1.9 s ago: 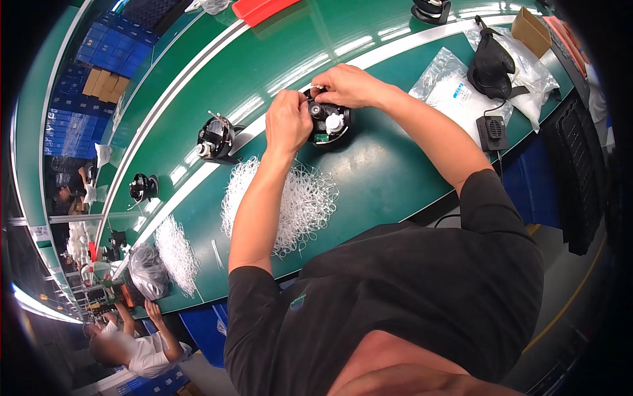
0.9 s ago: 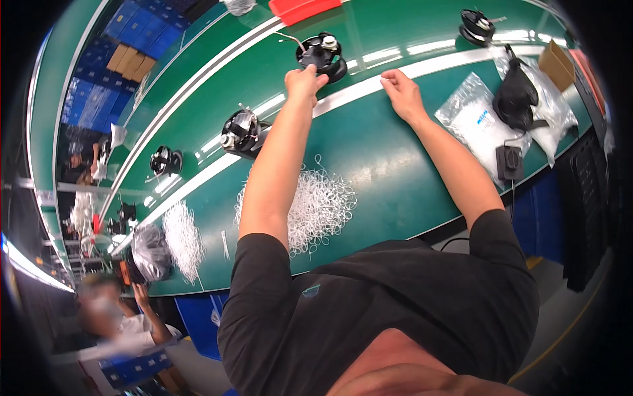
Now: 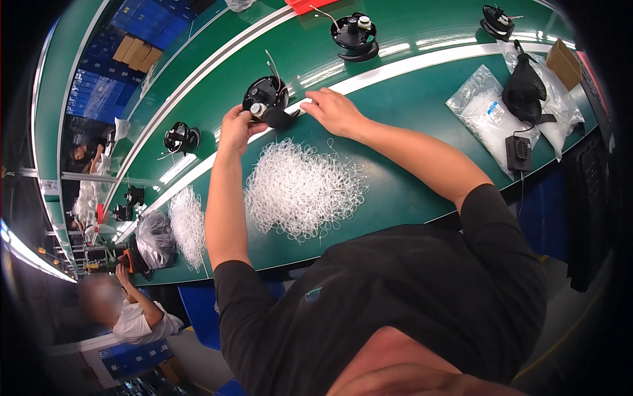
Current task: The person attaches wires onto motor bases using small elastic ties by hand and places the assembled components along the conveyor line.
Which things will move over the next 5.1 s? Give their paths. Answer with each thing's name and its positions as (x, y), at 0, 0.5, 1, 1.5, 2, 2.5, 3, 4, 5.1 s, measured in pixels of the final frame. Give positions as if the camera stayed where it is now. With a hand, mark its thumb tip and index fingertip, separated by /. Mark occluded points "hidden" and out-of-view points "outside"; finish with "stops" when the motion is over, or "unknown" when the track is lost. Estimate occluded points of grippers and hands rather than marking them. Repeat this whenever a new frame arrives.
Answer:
black motor base with wires: (267, 102) (346, 88) (364, 94) (365, 95) (361, 91) (359, 87) (342, 93) (346, 96) (327, 35)
black motor base with wires: (181, 138) (181, 138) (181, 138) (181, 138) (181, 138) (181, 138) (181, 138) (181, 138) (249, 78)
left hand: (252, 112)/(256, 104) (326, 98)/(328, 88) (332, 140)/(320, 138) (331, 139)/(332, 134) (331, 66)/(332, 61) (335, 68)/(340, 67) (330, 69)/(327, 71) (325, 83)/(328, 77) (253, 70)/(265, 75)
right hand: (303, 105)/(310, 102) (352, 60)/(352, 58) (374, 62)/(370, 66) (363, 72)/(361, 70) (357, 73)/(355, 71) (353, 69)/(351, 68) (336, 65)/(334, 63) (349, 83)/(351, 81) (378, 73)/(379, 72)

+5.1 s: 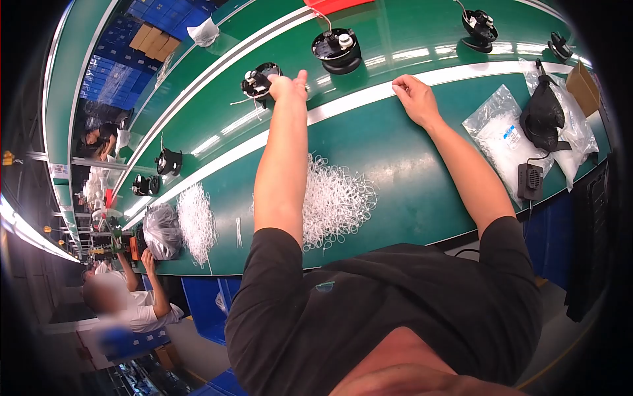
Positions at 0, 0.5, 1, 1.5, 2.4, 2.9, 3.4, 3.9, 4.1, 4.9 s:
black motor base with wires: (262, 84) (291, 74) (404, 162) (402, 159) (395, 160) (396, 160) (397, 159) (401, 156) (404, 155) (405, 151)
small white elastic tie: hidden hidden hidden hidden hidden hidden (315, 154) (329, 122) (346, 106) (362, 102)
left hand: (268, 74)/(280, 78) (276, 87)/(288, 87) (363, 126)/(362, 138) (370, 127)/(368, 140) (321, 164)/(319, 158) (317, 165)/(314, 159) (317, 150)/(312, 150) (326, 115)/(327, 119) (343, 104)/(341, 107) (360, 106)/(359, 98)
right hand: (396, 87)/(396, 85) (399, 58)/(396, 52) (381, 112)/(374, 113) (383, 97)/(372, 103) (374, 107)/(373, 111) (375, 109)/(371, 110) (374, 116)/(374, 116) (369, 120)/(371, 121) (370, 115)/(372, 116) (375, 111)/(372, 108)

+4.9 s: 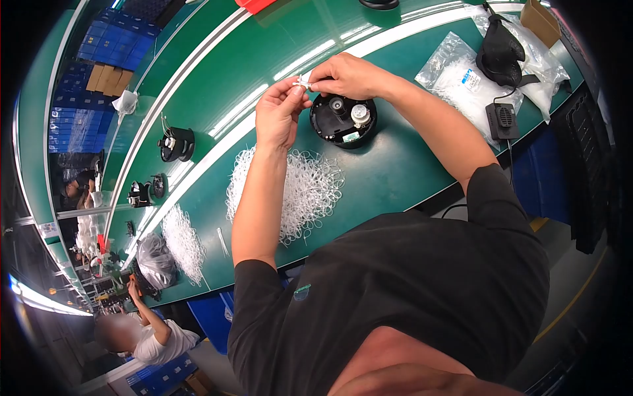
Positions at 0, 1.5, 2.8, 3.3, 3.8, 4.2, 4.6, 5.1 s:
black motor base with wires: (343, 117) (339, 114) (321, 12) stops
black motor base with wires: (177, 145) (177, 145) (177, 145) (177, 145) (177, 145) (204, 92) (303, 101) (331, 116)
left hand: (299, 88)/(298, 80) (315, 100)/(313, 99) (286, 87)/(277, 91) (291, 142)/(285, 138) (194, 110)/(199, 113) (213, 94)/(221, 94) (280, 102)/(289, 100) (297, 111)/(305, 114)
right hand: (314, 88)/(313, 86) (328, 98)/(328, 94) (353, 51)/(355, 50) (350, 59)/(354, 58) (350, 58)/(353, 58) (342, 54)/(341, 45) (304, 61)/(302, 66) (307, 76)/(303, 77)

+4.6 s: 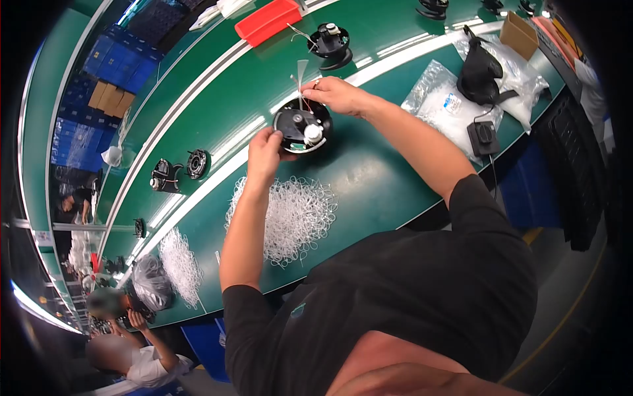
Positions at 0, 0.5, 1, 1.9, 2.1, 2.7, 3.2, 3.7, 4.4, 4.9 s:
black motor base with wires: (303, 126) (324, 140) (323, 138) (321, 140) (320, 136) (324, 140) (317, 99) (338, 31) stops
small white elastic tie: hidden hidden (277, 105) (305, 118) hidden hidden hidden hidden hidden hidden
left hand: (279, 131)/(287, 130) (294, 139)/(301, 143) (275, 109)/(273, 104) (304, 125)/(301, 124) (300, 129)/(300, 126) (294, 127)/(292, 127) (291, 106)/(297, 109) (295, 99)/(289, 104) (287, 160)/(285, 161) (283, 164)/(281, 154)
right hand: (302, 93)/(299, 98) (303, 108)/(300, 108) (300, 114)/(302, 120) (305, 104)/(302, 109) (313, 95)/(309, 105) (314, 126)/(320, 119) (344, 80)/(345, 81) (342, 85)/(345, 87) (338, 92)/(341, 93) (338, 93)/(341, 93)

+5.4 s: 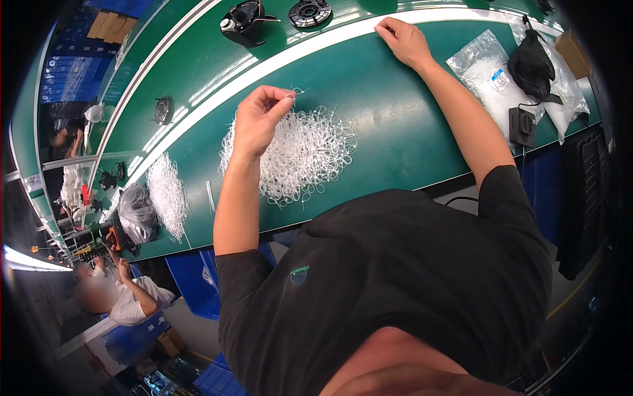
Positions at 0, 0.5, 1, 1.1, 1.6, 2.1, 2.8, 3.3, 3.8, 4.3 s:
black motor base with wires: (244, 22) (244, 22) outside outside (386, 33) (379, 37) (365, 38) (375, 47) (375, 57) (359, 50)
small white elastic tie: (296, 93) hidden hidden hidden hidden (310, 29) (329, 22) hidden hidden hidden
left hand: (291, 98)/(288, 96) (215, 24)/(218, 33) (249, 18)/(249, 18) (254, 22)/(255, 20) (325, 58)/(327, 59) (300, 27)/(301, 23) (331, 25)/(327, 25) (330, 38)/(331, 36) (323, 36)/(324, 34) (320, 42)/(323, 52)
right hand: (378, 29)/(382, 29) (377, 27)/(381, 28) (376, 26)/(377, 25) (369, 26)/(366, 24) (357, 14)/(354, 18) (343, 19)/(339, 20) (338, 18)/(332, 21) (349, 9)/(342, 16) (341, 36)/(354, 35) (381, 16)/(382, 15)

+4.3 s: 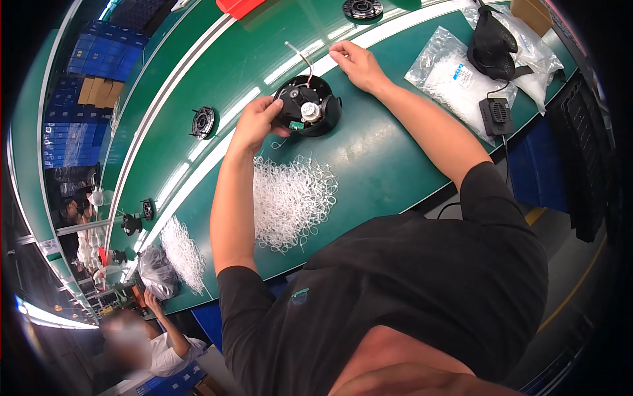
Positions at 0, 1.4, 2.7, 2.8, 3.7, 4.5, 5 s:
black motor base with wires: (307, 106) (273, 42) stops
black motor base with wires: (132, 224) (132, 224) (132, 224) (132, 224) (139, 201) (252, 125) (315, 113)
left hand: (281, 98)/(287, 105) (289, 134)/(287, 131) (170, 264)/(170, 258) (159, 274)/(159, 268) (137, 208)/(142, 208) (243, 146)/(244, 139) (302, 129)/(302, 128)
right hand: (330, 54)/(332, 51) (326, 71)/(328, 68) (324, 72)/(329, 70) (323, 72)/(328, 69) (318, 78)/(323, 74) (266, 107)/(261, 98) (307, 78)/(306, 82)

